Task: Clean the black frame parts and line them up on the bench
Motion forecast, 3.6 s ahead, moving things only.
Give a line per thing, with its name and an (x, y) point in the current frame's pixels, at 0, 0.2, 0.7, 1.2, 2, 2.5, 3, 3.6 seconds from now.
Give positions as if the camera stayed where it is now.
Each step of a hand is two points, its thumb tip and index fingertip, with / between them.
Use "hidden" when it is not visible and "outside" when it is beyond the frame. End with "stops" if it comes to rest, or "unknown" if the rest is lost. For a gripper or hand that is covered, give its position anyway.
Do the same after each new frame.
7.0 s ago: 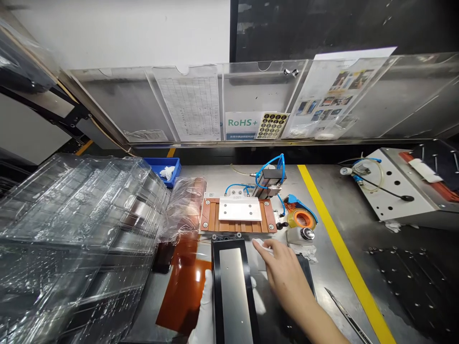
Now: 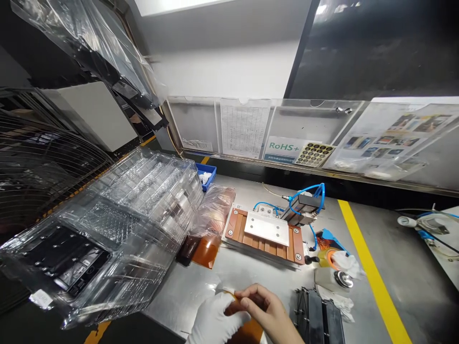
amber film strip: hidden hidden (303, 286) (280, 302) (271, 246) (268, 225) stops
amber film sheet: (244, 325) (245, 315) (229, 310) (208, 285) stops
left hand: (247, 312)/(248, 309) (246, 319)/(242, 323) (218, 284)/(210, 296) (237, 273)/(241, 271) (248, 232)/(244, 239) (248, 221)/(245, 224) stops
right hand: (243, 297)/(240, 300) (249, 291)/(245, 297) (340, 276)/(333, 273) (278, 276)/(278, 287) (302, 248)/(297, 262) (287, 225)/(293, 237) (286, 223)/(293, 233) (301, 231)/(308, 241)

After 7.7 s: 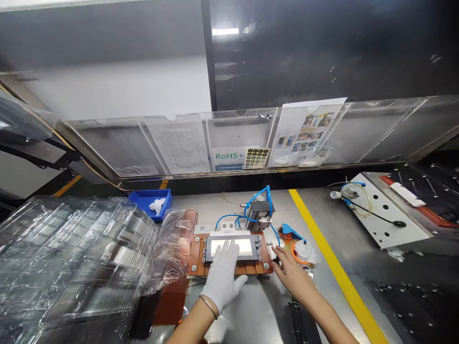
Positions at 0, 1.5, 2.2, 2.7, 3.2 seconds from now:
black frame part with pale window: (232, 247) (235, 324) (244, 323) (229, 319) (238, 330)
left hand: (246, 274)/(240, 245) (189, 307)/(195, 300) (207, 332)/(219, 328) outside/(253, 342) (197, 336)/(201, 343)
right hand: (273, 261)/(270, 249) (283, 325)/(271, 296) (271, 336)/(268, 314) (257, 328)/(254, 311) (264, 331)/(261, 317)

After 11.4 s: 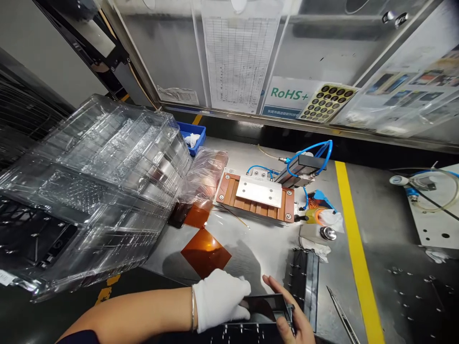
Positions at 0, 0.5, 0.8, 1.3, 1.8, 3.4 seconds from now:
black frame part with pale window: (244, 321) (247, 318) (248, 324) (249, 325) (250, 328) (266, 341)
left hand: (250, 316)/(241, 298) (252, 293)/(249, 299) (235, 315)/(239, 311) (270, 319)/(247, 310) (237, 320)/(241, 318) (281, 341)/(271, 329)
right hand: (279, 317)/(269, 281) (284, 322)/(273, 286) (288, 330)/(274, 292) (282, 333)/(273, 295) (288, 343)/(277, 297) outside/(280, 305)

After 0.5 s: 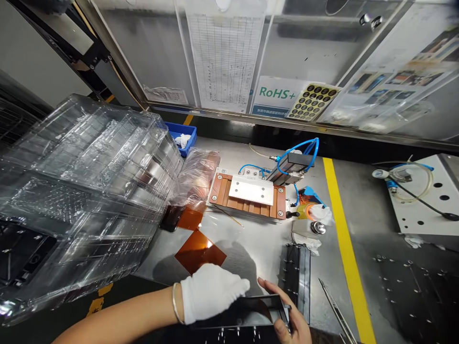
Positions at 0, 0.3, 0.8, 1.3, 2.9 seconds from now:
black frame part with pale window: (242, 319) (243, 325) (244, 326) (246, 329) (261, 340)
left hand: (246, 293)/(244, 300) (230, 318)/(234, 313) (264, 318)/(243, 311) (232, 323)/(236, 320) (276, 338)/(266, 328)
right hand: (278, 320)/(267, 285) (282, 327)/(268, 290) (277, 331)/(267, 294) (282, 341)/(270, 296) outside/(274, 303)

